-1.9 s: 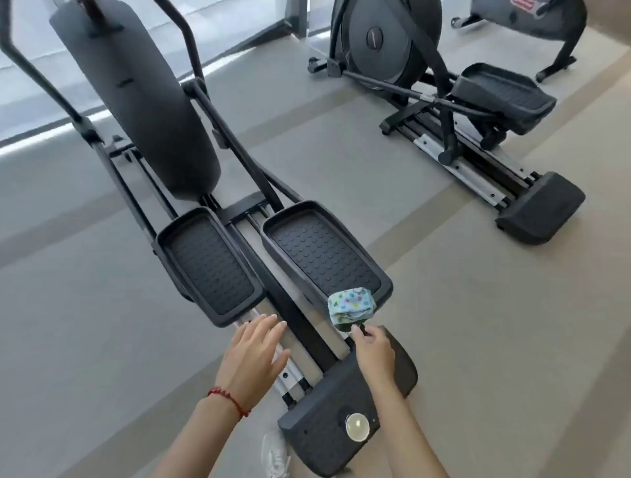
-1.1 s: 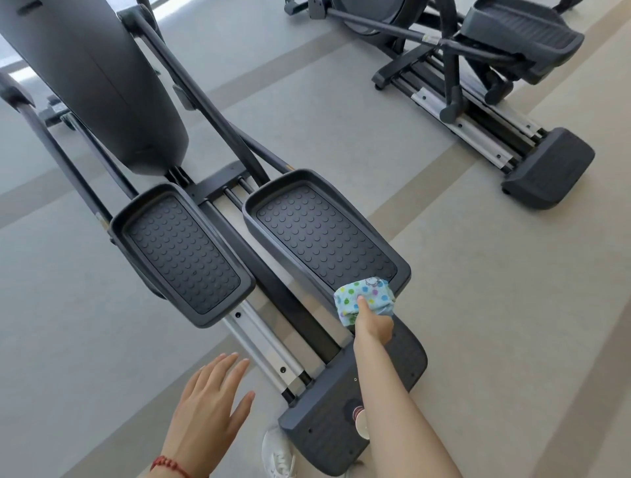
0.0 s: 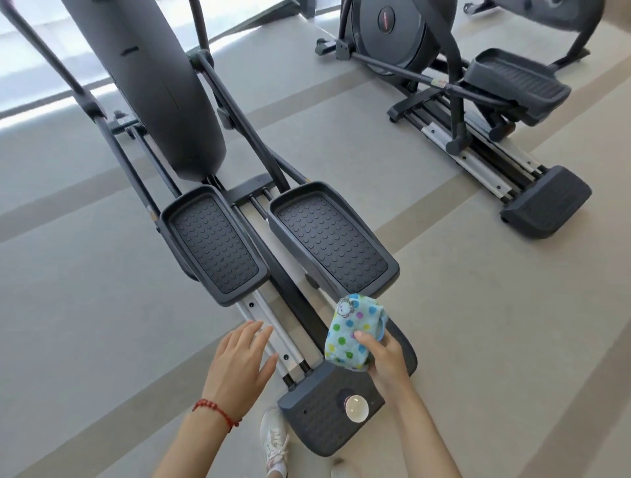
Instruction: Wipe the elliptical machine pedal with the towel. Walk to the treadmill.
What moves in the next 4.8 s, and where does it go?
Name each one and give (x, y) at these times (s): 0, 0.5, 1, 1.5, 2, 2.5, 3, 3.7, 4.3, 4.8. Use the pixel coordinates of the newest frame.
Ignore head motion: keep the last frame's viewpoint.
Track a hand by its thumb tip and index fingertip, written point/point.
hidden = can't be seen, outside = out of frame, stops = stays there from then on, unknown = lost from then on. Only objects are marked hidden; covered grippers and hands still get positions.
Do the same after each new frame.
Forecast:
light blue polka-dot towel: (354, 332) (365, 462) outside hidden hidden hidden hidden hidden hidden hidden
left hand: (275, 336)/(266, 339) outside outside unknown
right hand: (352, 334)/(355, 319) (349, 474)/(334, 434) outside unknown

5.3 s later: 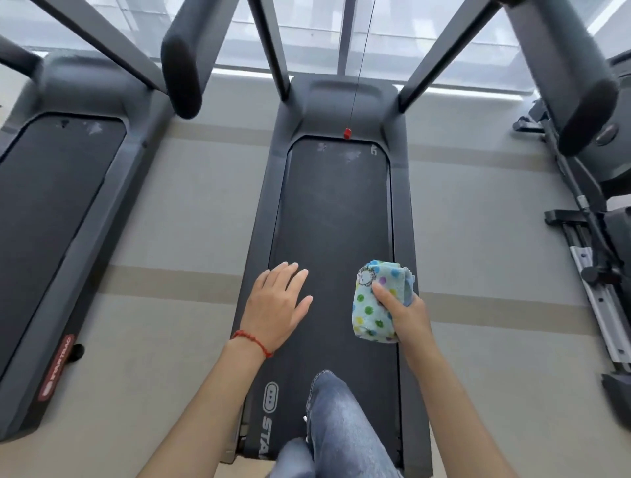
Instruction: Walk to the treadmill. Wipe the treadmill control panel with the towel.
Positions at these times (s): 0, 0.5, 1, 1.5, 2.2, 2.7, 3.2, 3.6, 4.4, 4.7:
light blue polka-dot towel: (381, 302) (401, 157) (391, 26) outside outside outside outside outside outside outside
left hand: (307, 293)/(298, 276) (323, 143)/(314, 134) (322, 7)/(316, 8) outside outside outside outside stops
right hand: (372, 285)/(375, 281) (393, 138)/(393, 145) (384, 5)/(385, 20) outside outside outside outside outside outside outside

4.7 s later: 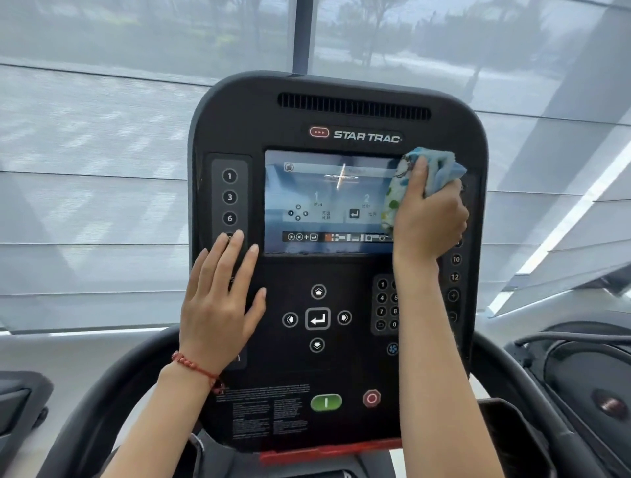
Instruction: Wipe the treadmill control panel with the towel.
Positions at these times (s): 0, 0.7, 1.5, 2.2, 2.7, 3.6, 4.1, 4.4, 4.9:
light blue polka-dot towel: (418, 185) (307, 202) (390, 213) (254, 138) (226, 215) (249, 203) (279, 289) (400, 280) (256, 324)
left hand: (257, 276)/(249, 242) (257, 279)/(248, 243) (257, 278)/(248, 243) (239, 328)/(230, 290) (228, 346)/(221, 310) (224, 359)/(218, 318) (227, 357)/(221, 315) (230, 348)/(227, 308) (221, 369)/(216, 327)
right hand: (426, 155)/(428, 184) (298, 182)/(323, 202) (387, 189)/(395, 214) (235, 110)/(274, 134) (203, 207)/(247, 220) (216, 192)/(266, 202) (253, 277)/(298, 288) (384, 263)/(414, 277) (232, 314)/(275, 320)

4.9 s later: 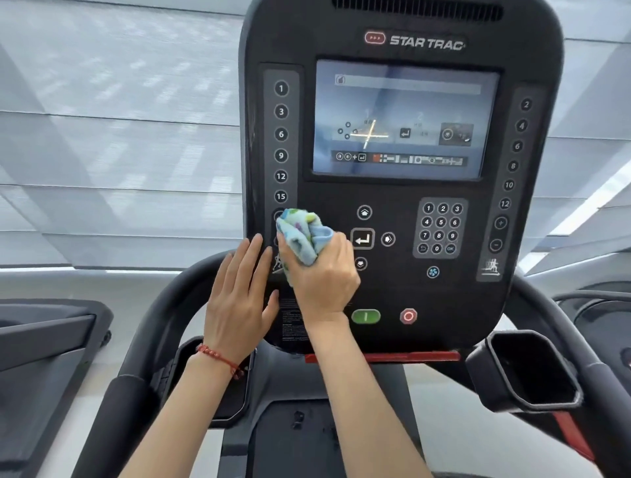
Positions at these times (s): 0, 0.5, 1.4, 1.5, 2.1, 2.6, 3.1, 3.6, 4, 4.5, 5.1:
light blue polka-dot towel: (303, 240) (397, 255) (398, 283) (424, 285) (448, 215) (456, 291) (506, 203) (499, 297) (528, 172) (544, 85) (497, 267)
left hand: (269, 282)/(264, 244) (271, 289)/(267, 252) (286, 294)/(281, 255) (302, 292)/(298, 254) (340, 279)/(336, 242) (378, 288)/(379, 250) (384, 284)/(386, 249) (422, 267)/(426, 229) (425, 263)/(426, 228) (429, 263)/(427, 228) (424, 270)/(425, 232)
right hand: (280, 230)/(320, 238) (381, 241)/(406, 255) (379, 268)/(404, 280) (409, 267)/(432, 281) (431, 195)/(458, 214) (441, 277)/(458, 292) (489, 187)/(514, 202) (487, 280)/(501, 295) (512, 154)/(533, 167) (530, 73)/(549, 88) (478, 256)/(503, 268)

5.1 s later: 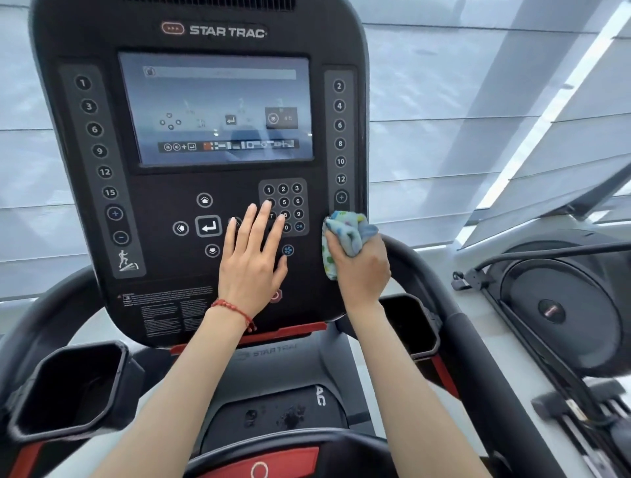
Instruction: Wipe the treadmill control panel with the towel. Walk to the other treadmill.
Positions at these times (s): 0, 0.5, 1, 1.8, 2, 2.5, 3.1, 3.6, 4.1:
light blue polka-dot towel: (346, 239) (358, 305) (463, 453) hidden hidden hidden hidden hidden hidden
left hand: (280, 249)/(276, 213) (293, 284)/(295, 247) (386, 374)/(402, 331) unknown
right hand: (326, 230)/(355, 239) (344, 282)/(360, 288) (460, 425)/(469, 429) unknown

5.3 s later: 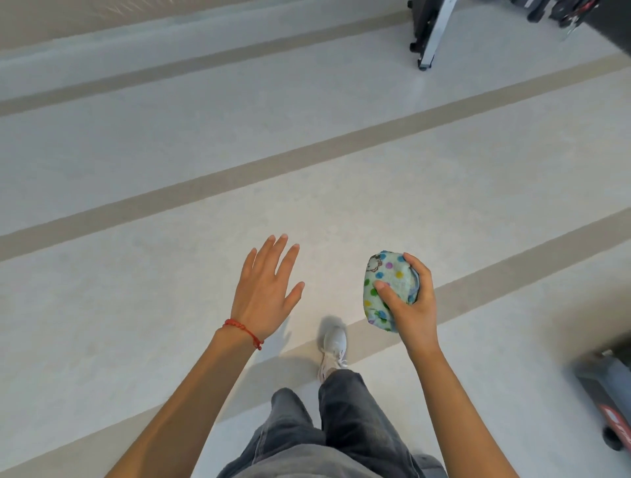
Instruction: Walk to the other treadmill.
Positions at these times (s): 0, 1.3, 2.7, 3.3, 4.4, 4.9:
light blue polka-dot towel: (389, 290) (612, 145) outside outside outside hidden
left hand: (302, 279)/(291, 252) (554, 100)/(560, 94) outside outside outside outside
right hand: (377, 284)/(401, 256) (604, 140)/outside outside outside outside unknown

